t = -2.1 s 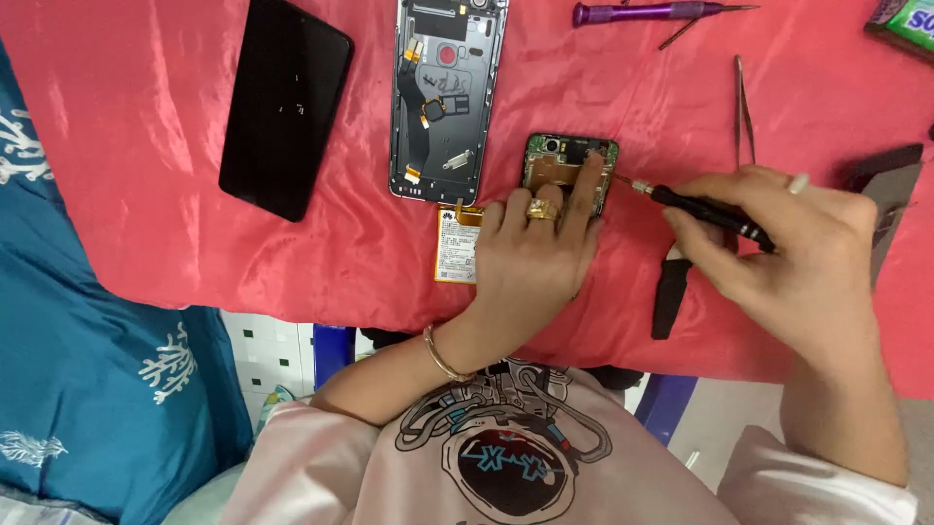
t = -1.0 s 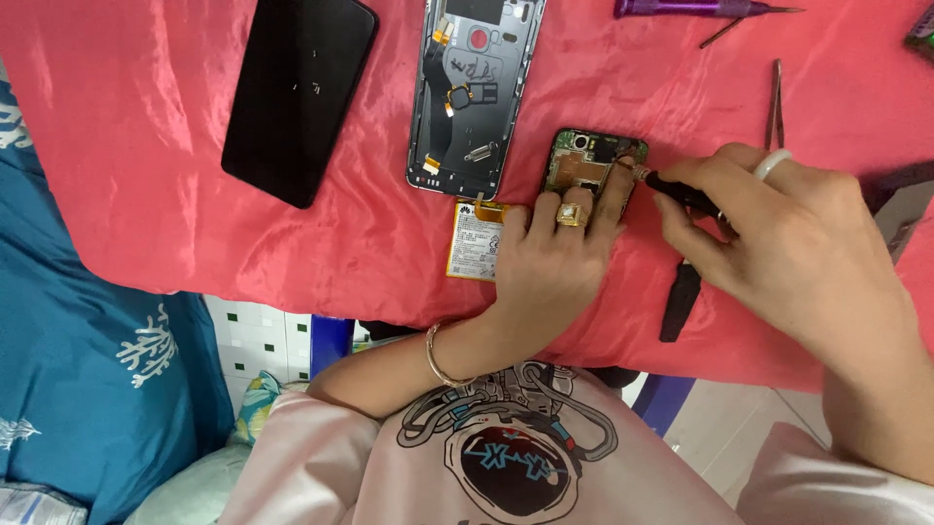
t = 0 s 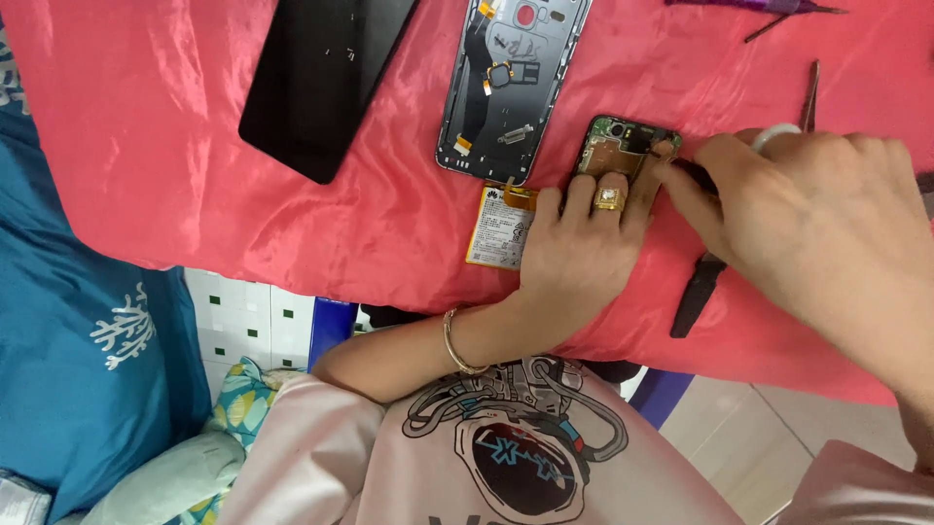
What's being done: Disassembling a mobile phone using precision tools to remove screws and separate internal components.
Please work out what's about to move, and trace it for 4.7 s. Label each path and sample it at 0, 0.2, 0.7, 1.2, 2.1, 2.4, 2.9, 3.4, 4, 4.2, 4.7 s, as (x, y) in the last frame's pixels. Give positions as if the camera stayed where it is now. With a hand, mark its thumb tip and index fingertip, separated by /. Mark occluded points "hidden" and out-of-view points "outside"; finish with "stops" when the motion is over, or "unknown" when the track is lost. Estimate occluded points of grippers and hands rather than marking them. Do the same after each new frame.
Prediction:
phone chassis with green circuit board: (622, 169) (619, 168) (616, 170) (612, 169) (605, 170) (604, 168) (609, 168) (608, 173) (610, 189) (611, 190) (621, 189)
black precision screwdriver: (695, 175) (690, 174) (687, 175) (675, 174) (674, 173) (674, 172) (687, 169) (678, 171) (680, 168) (684, 156) hidden
left hand: (621, 200)/(643, 174) (614, 201)/(637, 180) (616, 199)/(650, 161) (609, 199)/(647, 153) (611, 204)/(643, 164) (612, 207)/(643, 161) (609, 208)/(635, 177) (612, 206)/(659, 166) (611, 222)/(659, 182) (636, 214)/(665, 179) (658, 217)/(671, 183)
right hand: (663, 166)/(749, 192) (675, 180)/(735, 178) (669, 197)/(704, 146) (667, 169)/(701, 158) (678, 175)/(687, 142) (681, 179)/(680, 144) (653, 182)/(742, 180) (712, 167)/(734, 175) (678, 187)/(695, 139) (663, 162)/(746, 175) (699, 167)/(710, 143)

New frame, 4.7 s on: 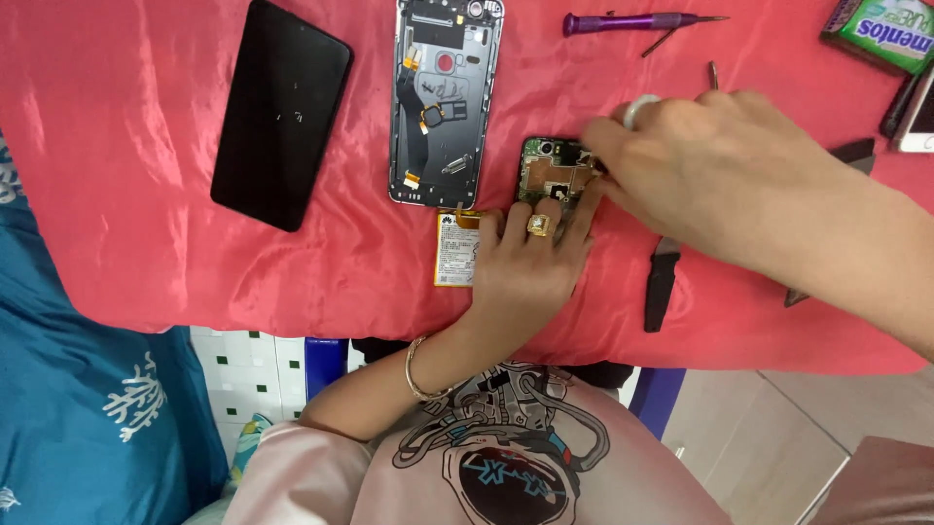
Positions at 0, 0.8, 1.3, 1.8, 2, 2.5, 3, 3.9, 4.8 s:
phone chassis with green circuit board: (552, 198) (548, 198) (549, 201) (557, 207) (563, 222) (568, 231) (572, 246) (593, 292) (604, 318)
black precision screwdriver: hidden hidden hidden (662, 162) (727, 149) (656, 157) (645, 180) (642, 245) (679, 301)
left hand: (589, 219)/(592, 187) (577, 217)/(589, 185) (578, 222)/(591, 182) (594, 229)/(600, 184) (578, 204)/(589, 178) (583, 205)/(569, 147) (574, 212)/(570, 158) (579, 247)/(567, 229) (592, 290)/(574, 246)
right hand: (613, 170)/(621, 148) (663, 174)/(648, 186) (652, 175)/(639, 170) (628, 170)/(632, 154) (696, 155)/(693, 116) (611, 186)/(622, 165) (605, 198)/(615, 190) (596, 271)/(621, 256) (648, 284)/(656, 291)

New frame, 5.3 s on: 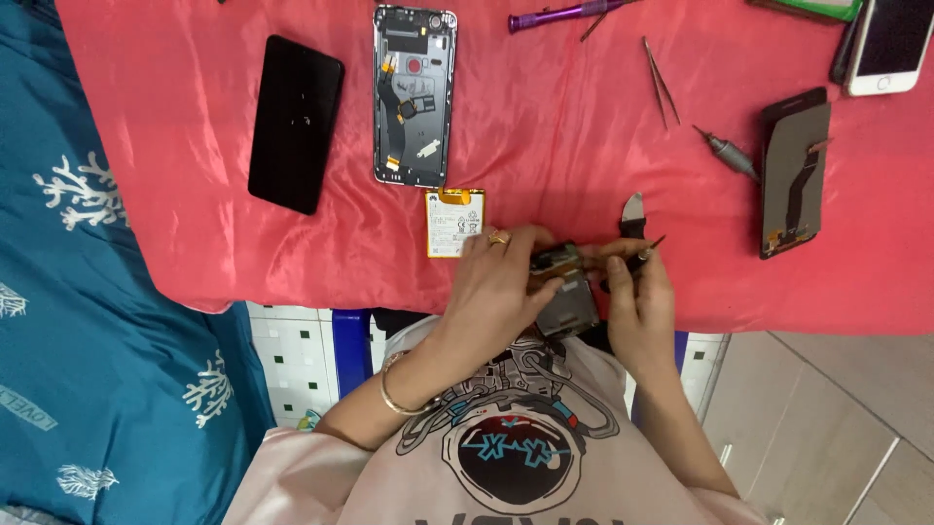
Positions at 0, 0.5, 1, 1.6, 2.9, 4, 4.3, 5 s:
phone chassis with green circuit board: (562, 290) (595, 285) (599, 308) (615, 289) (577, 288) (540, 271) (537, 259) (641, 262)
black precision screwdriver: (636, 261) (652, 306) (649, 325) (661, 330) (647, 315) (640, 280) (627, 269) (613, 387)
left hand: (560, 285)/(546, 238) (613, 300)/(620, 274) (619, 327)/(627, 311) (599, 315)/(619, 322) (574, 316)/(607, 294) (570, 283)/(581, 260) (570, 269)/(568, 251) (559, 360)/(558, 351)
right hand: (616, 255)/(602, 255) (601, 268)/(616, 247) (619, 267)/(605, 262) (629, 294)/(626, 269) (610, 288)/(605, 261) (600, 267)/(595, 240) (594, 252)/(587, 241) (624, 362)/(607, 307)

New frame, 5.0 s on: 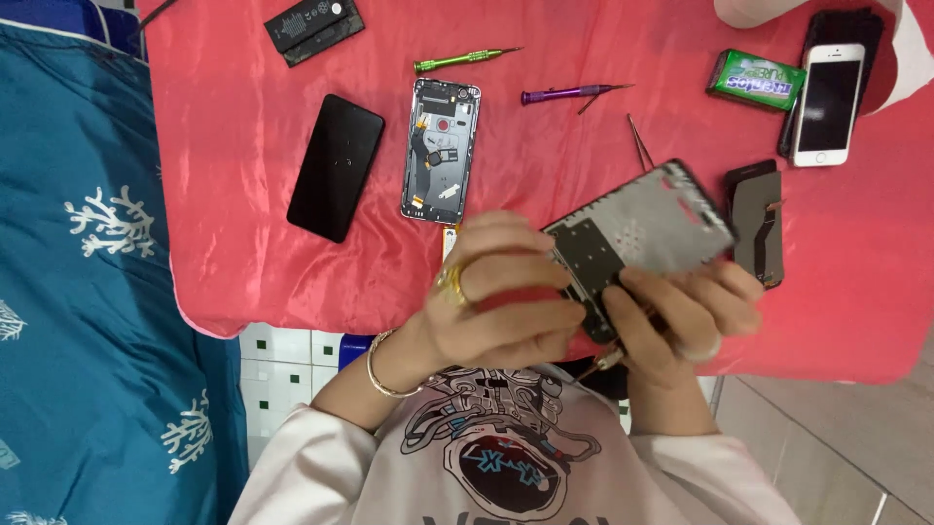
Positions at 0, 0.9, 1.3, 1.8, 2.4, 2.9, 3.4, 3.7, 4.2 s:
phone chassis with green circuit board: (636, 248) (577, 265) (560, 256) (572, 228) (535, 215) stops
black precision screwdriver: (616, 354) (652, 297) (632, 279) (645, 191) (611, 204) (600, 196) (609, 190) (615, 197) (598, 194)
left hand: (575, 322)/(576, 311) (577, 266)/(571, 248) (580, 256)/(578, 239) (545, 217)/(546, 180) (521, 214)/(512, 180) (549, 191)/(552, 163) (549, 195)/(562, 159) (548, 201)/(556, 169) (536, 236)/(537, 208)
right hand: (625, 331)/(610, 292) (620, 277)/(607, 258) (603, 266)/(593, 252) (606, 184)/(593, 181) (602, 202)/(602, 184) (588, 194)/(590, 173) (593, 186)/(598, 161) (601, 191)/(611, 175) (581, 189)/(582, 178)

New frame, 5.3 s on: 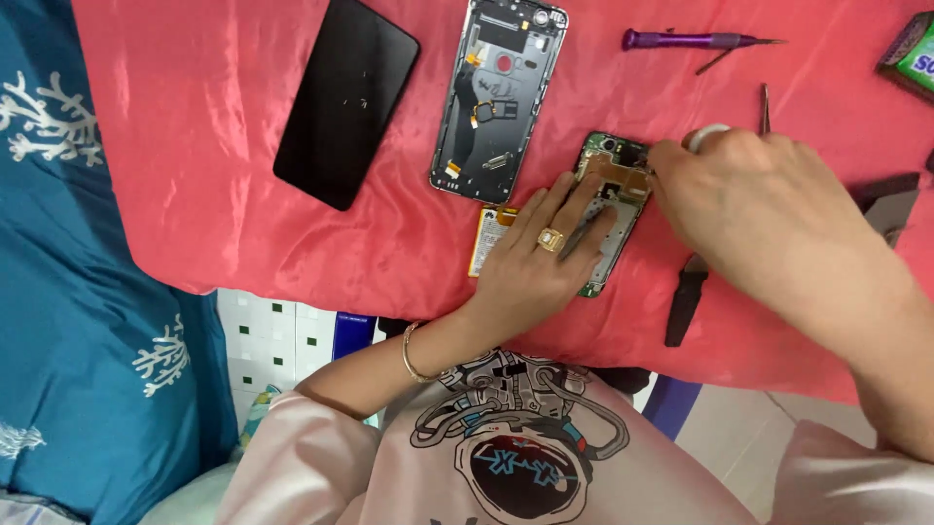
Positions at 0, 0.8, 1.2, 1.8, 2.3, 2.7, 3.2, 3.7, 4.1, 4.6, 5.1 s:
phone chassis with green circuit board: (601, 214) (606, 219) (605, 215) (605, 215) (609, 213) (618, 190) (618, 198) (613, 196) (613, 196) (622, 187) (620, 172)
black precision screwdriver: hidden (750, 175) (703, 197) (703, 197) (702, 186) (711, 180) (708, 179) (704, 176) (702, 165) stops
left hand: (601, 240)/(613, 211) (612, 249)/(619, 226) (598, 388)/(595, 389) (607, 368)/(599, 370) (574, 285)/(579, 269) (595, 272)/(602, 248) (590, 286)/(592, 270) (502, 254)/(516, 245) (506, 245)/(519, 235) (639, 189)/(663, 158) (630, 163)/(656, 139)
right hand: (718, 190)/(708, 197) (738, 178)/(745, 155) (532, 373)/(520, 278) (485, 431)/(471, 331) (678, 215)/(699, 199) (706, 191)/(726, 170) (702, 196)/(730, 175) (703, 193)/(730, 172) (673, 197)/(671, 191) (676, 190)/(667, 177) (678, 169)/(672, 166)

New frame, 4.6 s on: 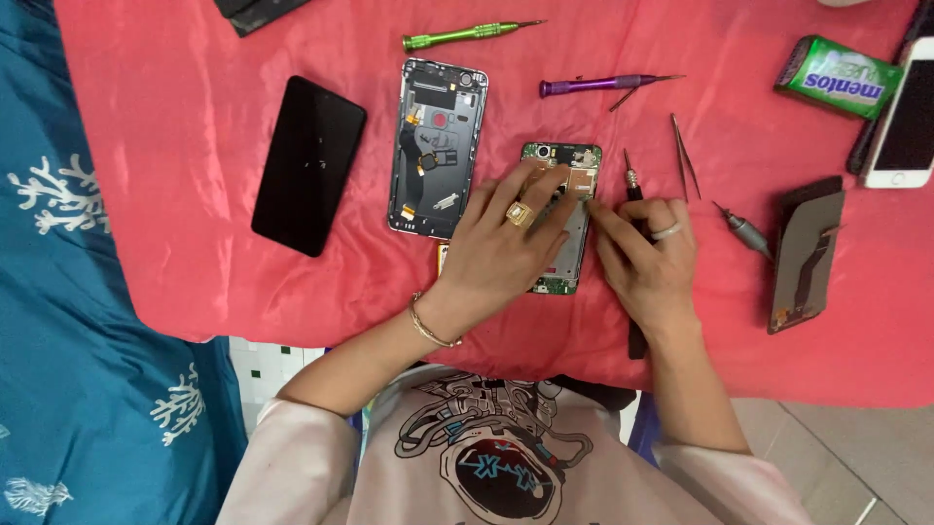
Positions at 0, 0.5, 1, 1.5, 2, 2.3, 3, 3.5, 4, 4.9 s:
left hand: (563, 221)/(575, 195) (554, 199)/(574, 177) (558, 198)/(574, 174) (552, 199)/(571, 177) (548, 203)/(571, 188) (547, 202)/(573, 187) (568, 187)/(583, 183) (596, 181)/(593, 191) (591, 188)/(595, 189) (570, 197)/(579, 195)
right hand: (604, 218)/(592, 208) (603, 199)/(597, 197) (606, 194)/(595, 195) (598, 192)/(591, 194) (596, 193)/(593, 196) (605, 196)/(603, 196) (601, 195)/(600, 198) (609, 204)/(609, 201) (598, 205)/(602, 203) (592, 192)/(599, 197)

